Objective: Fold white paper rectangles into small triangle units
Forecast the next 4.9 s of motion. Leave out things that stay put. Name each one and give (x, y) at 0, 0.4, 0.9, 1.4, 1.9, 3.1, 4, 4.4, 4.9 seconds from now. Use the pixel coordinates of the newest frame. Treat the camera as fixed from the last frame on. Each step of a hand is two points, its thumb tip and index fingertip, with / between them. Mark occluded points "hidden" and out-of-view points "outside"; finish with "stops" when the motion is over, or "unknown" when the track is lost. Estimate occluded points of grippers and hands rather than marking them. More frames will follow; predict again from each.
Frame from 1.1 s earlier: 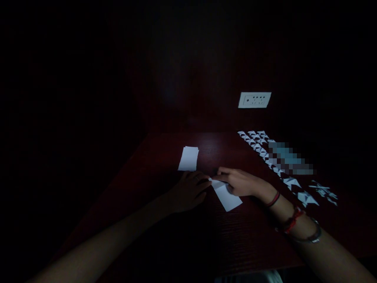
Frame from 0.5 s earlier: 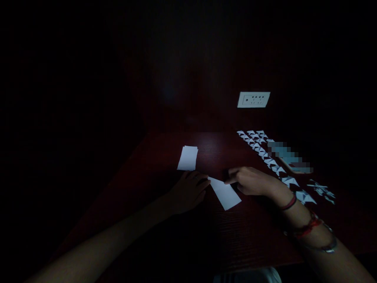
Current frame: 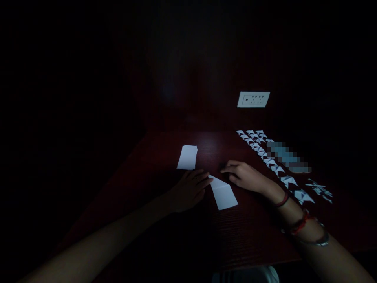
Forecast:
white paper sheet: (223, 194) (221, 195) (220, 197) (222, 200) (222, 199) (211, 195) stops
left hand: (204, 191)/(214, 181) (209, 196)/(217, 187) (208, 196)/(217, 188) (210, 199)/(218, 189) (212, 204)/(218, 189) (209, 196)/(212, 183) (208, 189)/(213, 183) (208, 190)/(213, 185) (207, 189)/(213, 186)
right hand: (230, 175)/(219, 172) (222, 179)/(215, 174) (223, 173)/(219, 169) (224, 177)/(219, 169) (223, 174)/(219, 169) (224, 182)/(221, 181) (223, 191)/(219, 195) (224, 190)/(216, 191) (224, 191)/(216, 193)

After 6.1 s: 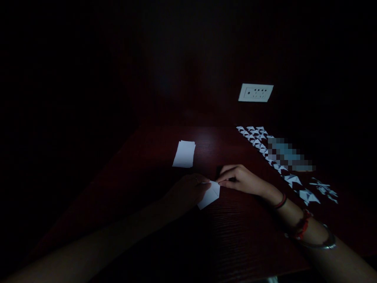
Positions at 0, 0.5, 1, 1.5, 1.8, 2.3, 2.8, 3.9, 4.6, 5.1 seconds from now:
white paper sheet: (209, 194) (210, 194) (209, 194) (210, 195) (209, 194) (209, 195) (219, 201) (223, 199) stops
left hand: (204, 191)/(213, 186) (204, 193)/(214, 187) (203, 193)/(212, 186) (202, 194)/(212, 187) (201, 193)/(211, 187) (202, 192)/(210, 187) (210, 200)/(215, 192) (210, 203)/(216, 192) (211, 204)/(216, 192) (211, 200)/(214, 190)
right hand: (221, 185)/(216, 186) (222, 184)/(215, 186) (223, 186)/(215, 187) (226, 185)/(213, 187) (230, 186)/(219, 191) (229, 183)/(215, 181) (227, 187)/(218, 187) (227, 187)/(218, 186) (235, 186)/(226, 190) (228, 186)/(218, 188)

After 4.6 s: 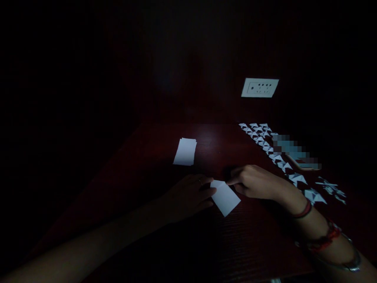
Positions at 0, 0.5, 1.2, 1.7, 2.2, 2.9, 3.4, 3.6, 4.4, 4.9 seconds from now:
white paper sheet: (224, 197) (225, 197) (226, 195) (226, 195) (226, 199) (226, 191) (227, 192) (226, 191) (227, 188) (220, 180)
left hand: (212, 203)/(217, 191) (212, 199)/(216, 189) (211, 197)/(214, 193) (211, 200)/(216, 195) (211, 205)/(215, 203) (212, 204)/(216, 204) (213, 204)/(220, 193) (211, 202)/(219, 196) (209, 199)/(217, 185) (206, 198)/(219, 189)
right hand: (237, 185)/(228, 189) (230, 185)/(220, 186) (230, 184)/(220, 183) (231, 188)/(222, 185) (230, 189)/(221, 184) (229, 186)/(218, 182) (229, 184)/(217, 181) (228, 183)/(217, 180) (230, 181)/(231, 170) (226, 175)/(225, 165)

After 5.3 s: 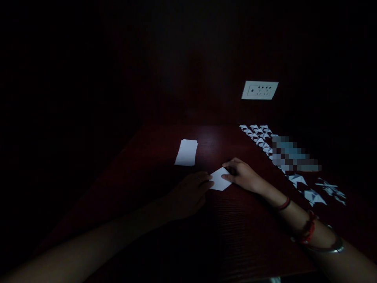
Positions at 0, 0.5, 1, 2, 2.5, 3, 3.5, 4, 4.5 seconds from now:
white paper sheet: (220, 179) (219, 180) (221, 180) (218, 186) stops
right hand: (224, 176)/(221, 167) (223, 177)/(221, 170) (225, 173)/(220, 160) (231, 191)/(219, 190) (230, 192)/(219, 190) (229, 192)/(221, 190) (229, 192)/(220, 191) (230, 194)/(220, 195) (231, 192)/(220, 190)

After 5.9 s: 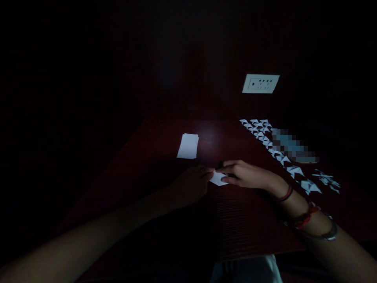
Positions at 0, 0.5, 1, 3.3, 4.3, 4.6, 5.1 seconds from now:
right hand: (225, 181)/(218, 177) (236, 184)/(230, 186) unknown

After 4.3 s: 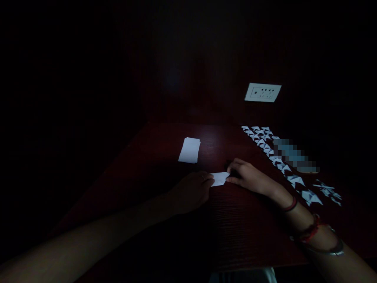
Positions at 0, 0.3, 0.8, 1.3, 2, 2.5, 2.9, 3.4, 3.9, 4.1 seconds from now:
right hand: (228, 179)/(227, 173) (229, 176)/(229, 172) (224, 175)/(223, 168) (222, 177)/(217, 175) (220, 178)/(216, 179) (219, 179)/(214, 180) (225, 177)/(218, 178) (230, 178)/(225, 183) stops

